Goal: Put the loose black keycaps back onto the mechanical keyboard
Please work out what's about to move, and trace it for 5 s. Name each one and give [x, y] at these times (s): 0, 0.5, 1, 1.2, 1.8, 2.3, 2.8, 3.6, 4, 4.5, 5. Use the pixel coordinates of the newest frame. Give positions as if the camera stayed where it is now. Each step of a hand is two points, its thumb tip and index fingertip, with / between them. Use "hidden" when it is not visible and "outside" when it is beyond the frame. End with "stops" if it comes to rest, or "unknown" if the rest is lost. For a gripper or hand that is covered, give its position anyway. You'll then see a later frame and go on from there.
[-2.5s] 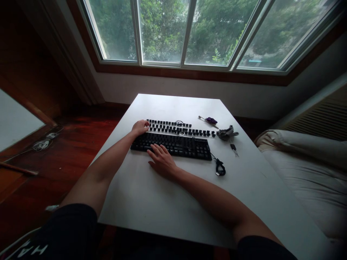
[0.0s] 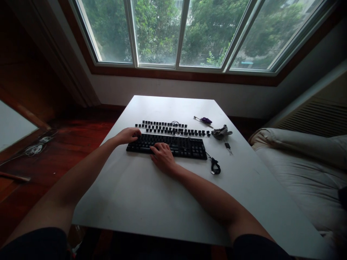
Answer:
left hand: [137, 138]/[140, 137] [139, 140]/[142, 139] [138, 140]/[140, 138] [138, 140]/[140, 139] [138, 140]/[140, 138] [140, 139]/[141, 138] [140, 141]/[140, 137] [139, 142]/[139, 138] [139, 142]/[139, 138] [141, 137]/[140, 137] [145, 132]/[147, 129]

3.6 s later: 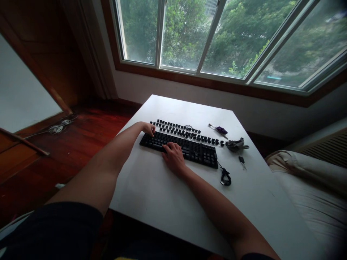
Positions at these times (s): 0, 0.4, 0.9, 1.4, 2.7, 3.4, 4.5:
left hand: [153, 138]/[153, 134] [153, 138]/[153, 134] [155, 134]/[154, 134] [159, 130]/[161, 128] [158, 132]/[159, 132] [159, 133]/[160, 133] [155, 129]/[158, 130]
right hand: [163, 153]/[163, 146] [163, 153]/[162, 146] [166, 151]/[163, 146] [167, 151]/[163, 145] [168, 148]/[164, 144] [170, 147]/[165, 142] [161, 133]/[160, 131]

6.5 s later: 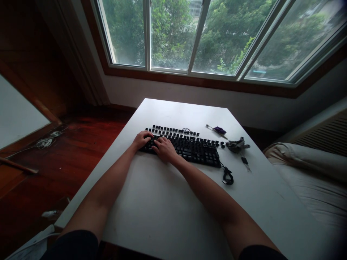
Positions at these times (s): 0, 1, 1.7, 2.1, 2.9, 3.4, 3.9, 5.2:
black keycap: [162, 132] [160, 133] [159, 137] [160, 138] [159, 139] [159, 139] [159, 138] hidden
right hand: [152, 147]/[153, 142] [161, 133]/[162, 133] [161, 138]/[158, 137] [160, 140]/[159, 137] [159, 143]/[158, 141] [158, 141]/[159, 141] [159, 141]/[159, 141] [165, 136]/[165, 136]

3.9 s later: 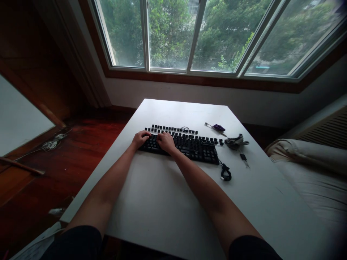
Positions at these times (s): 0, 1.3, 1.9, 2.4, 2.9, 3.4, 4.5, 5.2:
left hand: [148, 137]/[151, 136] [150, 138]/[153, 139] [154, 141]/[156, 140] [155, 141]/[157, 141] [155, 141]/[157, 141] [154, 141]/[156, 141] [154, 141]/[156, 141] [162, 148]/[164, 142]
right hand: [158, 140]/[158, 140] [163, 135]/[163, 135] [161, 140]/[161, 141] [161, 140]/[161, 140] [160, 142]/[161, 140] [161, 143]/[160, 141] [161, 142]/[160, 141] [171, 134]/[169, 134]

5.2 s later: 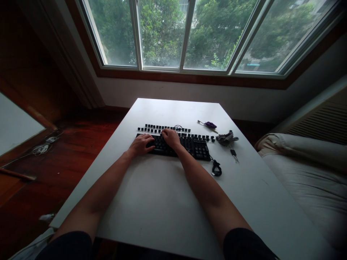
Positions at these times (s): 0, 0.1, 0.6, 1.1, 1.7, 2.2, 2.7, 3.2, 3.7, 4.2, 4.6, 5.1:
black keycap: hidden hidden hidden [160, 132] [161, 132] [158, 137] [158, 139] [158, 140] [157, 140] [157, 140] [157, 141] hidden
left hand: [154, 147]/[156, 141] [155, 148]/[156, 142] [154, 145]/[155, 143] [160, 133]/[162, 133] [162, 134]/[162, 133] [158, 139]/[159, 139] [159, 141]/[159, 142] [159, 141]/[158, 141] [158, 142]/[159, 136] [158, 144]/[157, 137] [157, 143]/[157, 137] [162, 136]/[163, 135]
right hand: [163, 132]/[162, 133] [164, 131]/[163, 133] [170, 142]/[170, 141] [172, 156]/[171, 146] stops

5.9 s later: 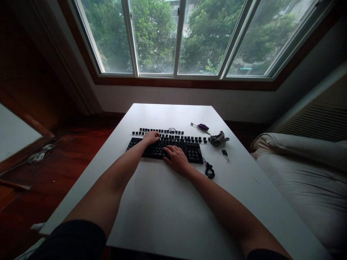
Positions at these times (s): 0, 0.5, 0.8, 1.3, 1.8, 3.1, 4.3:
black keycap: [159, 136] [158, 135] [156, 135] [154, 140] [152, 141] stops
left hand: [159, 138]/[160, 138] [158, 137]/[159, 136] [155, 136]/[156, 135] [154, 141]/[155, 140] [153, 144]/[153, 144] [152, 143]/[151, 145] [150, 141]/[151, 142]
right hand: [165, 157]/[164, 148] [166, 154]/[165, 149] [171, 149]/[171, 145] [172, 148]/[171, 145] [184, 142]/[179, 140] [154, 146]/[153, 144] [154, 144]/[153, 145]

